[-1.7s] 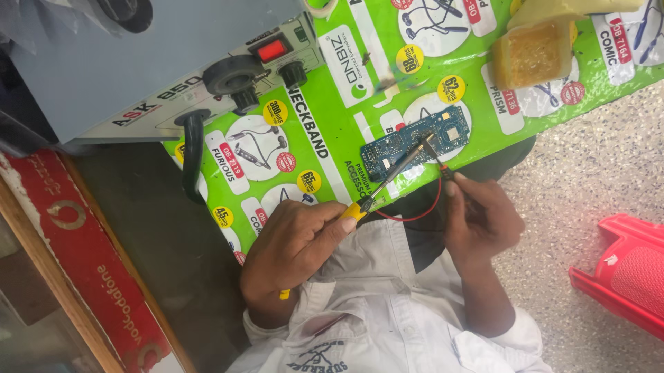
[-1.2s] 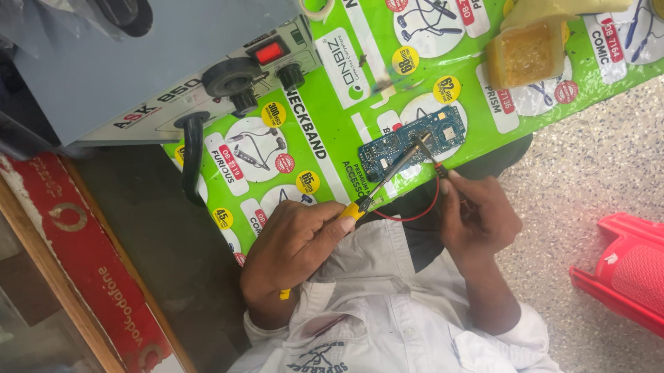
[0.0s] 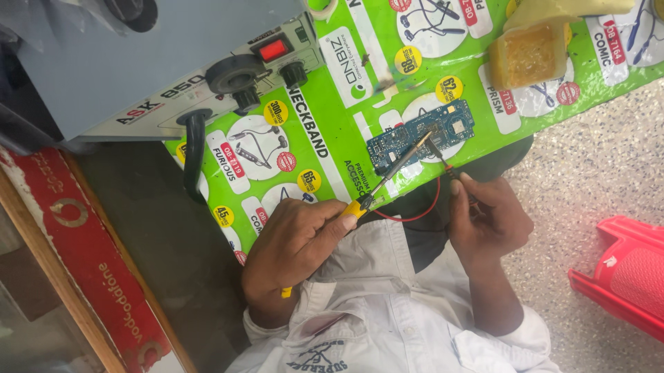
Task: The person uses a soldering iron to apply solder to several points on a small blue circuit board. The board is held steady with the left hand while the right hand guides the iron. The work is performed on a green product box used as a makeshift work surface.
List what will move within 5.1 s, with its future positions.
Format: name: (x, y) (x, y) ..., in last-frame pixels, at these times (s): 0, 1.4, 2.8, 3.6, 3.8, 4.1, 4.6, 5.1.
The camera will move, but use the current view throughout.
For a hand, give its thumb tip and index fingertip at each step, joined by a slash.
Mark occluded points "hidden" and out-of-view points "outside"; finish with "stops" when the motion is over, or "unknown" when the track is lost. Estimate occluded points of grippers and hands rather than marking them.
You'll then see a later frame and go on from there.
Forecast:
yellow-handled soldering iron: (360, 206) (360, 207) (360, 206) (345, 195) (371, 202) (477, 244) outside (604, 218)
red and black blade tool: (450, 171) (447, 172) (460, 166) (440, 50) stops
left hand: (351, 218)/(341, 230) (355, 225)/(355, 216) (349, 216)/(346, 228) (329, 207)/(350, 214) (365, 221)/(385, 215) (477, 297)/(471, 262) (436, 238)/(414, 239) (392, 184)/(374, 135)
right hand: (457, 181)/(466, 177) (451, 172)/(462, 183) (466, 173)/(474, 176) (481, 189)/(502, 184) (424, 243)/(442, 247) (442, 284)/(461, 260) outside/(660, 268) (628, 236)/(598, 227)

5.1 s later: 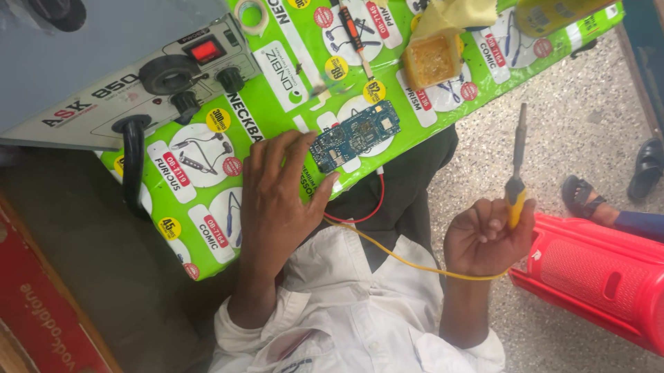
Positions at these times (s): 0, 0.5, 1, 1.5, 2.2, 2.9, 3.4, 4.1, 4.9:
yellow-handled soldering iron: (516, 193) (507, 199) (442, 218) (435, 221) (440, 219) (441, 219) (441, 219) (435, 225) (433, 226)
small blue circuit board: (355, 137) (354, 137) (362, 151) stops
left hand: (333, 176)/(311, 131) (332, 177)/(312, 141) (336, 190)/(321, 159) stops
right hand: (536, 206)/(511, 200) (544, 231)/(516, 207) (452, 233)/(462, 222) (451, 237)/(457, 227) (461, 233)/(461, 227) (462, 233)/(460, 227) (460, 235)/(460, 229) (453, 240)/(456, 233) (449, 242)/(452, 234)

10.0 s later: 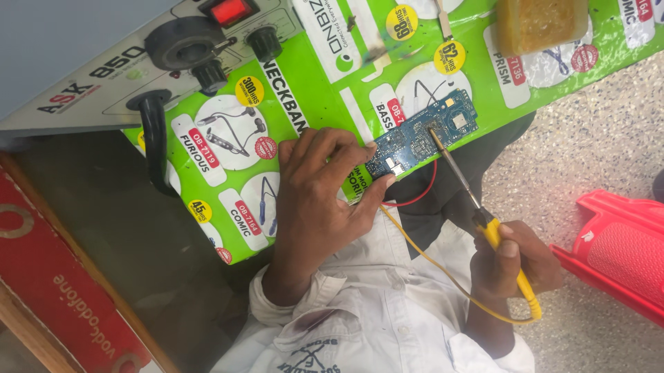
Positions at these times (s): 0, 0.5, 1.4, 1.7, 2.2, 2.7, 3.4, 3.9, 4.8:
yellow-handled soldering iron: (487, 222) (488, 220) (500, 214) (496, 211) (524, 219) (510, 220) (513, 222) (508, 228) (502, 227)
right hand: (510, 246)/(507, 230) (515, 241)/(508, 229) (540, 228)/(513, 224) (534, 225)/(513, 218) (549, 245)/(543, 231) (526, 239)/(532, 229) (530, 244)/(542, 231) (527, 251)/(535, 242) (512, 247)/(528, 238)

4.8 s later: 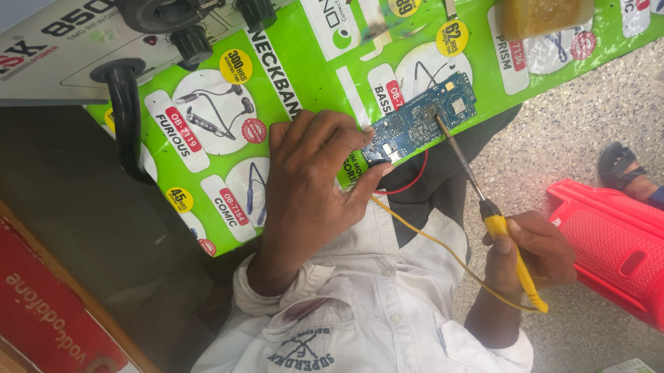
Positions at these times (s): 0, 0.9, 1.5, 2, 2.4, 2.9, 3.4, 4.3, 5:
yellow-handled soldering iron: (492, 216) (478, 222) (462, 227) (456, 225) (466, 218) (502, 219) (494, 214) (491, 219) (494, 221)
right hand: (501, 235)/(516, 226) (484, 237)/(498, 237) (469, 243)/(482, 240) (462, 239)/(475, 238) (475, 238)/(485, 235) (531, 247)/(531, 232) (517, 238)/(519, 227) (511, 243)/(519, 234) (515, 248)/(520, 239)

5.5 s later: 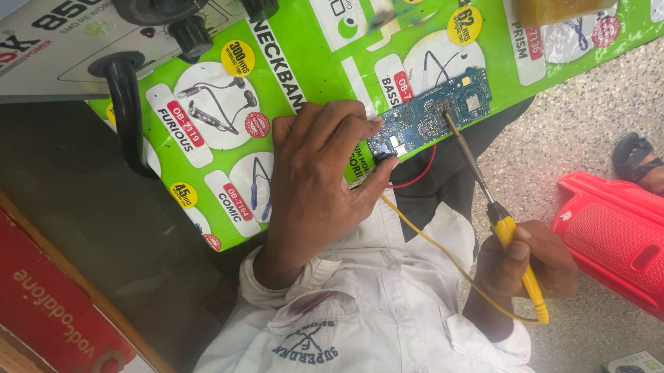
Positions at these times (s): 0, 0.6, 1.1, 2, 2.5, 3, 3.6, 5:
yellow-handled soldering iron: (501, 220) (498, 220) (498, 220) (497, 220) (498, 220) (497, 217) (494, 217) (469, 216)
small blue circuit board: (430, 115) (429, 116) (428, 115) (428, 113) (428, 112) (427, 112) (427, 111) (426, 101)
right hand: (520, 245)/(529, 236) (520, 245)/(527, 238) (516, 245)/(522, 238) (517, 249)/(524, 236) (520, 248)/(527, 237) (519, 246)/(525, 234) (515, 245)/(522, 233) (480, 238)/(486, 234)

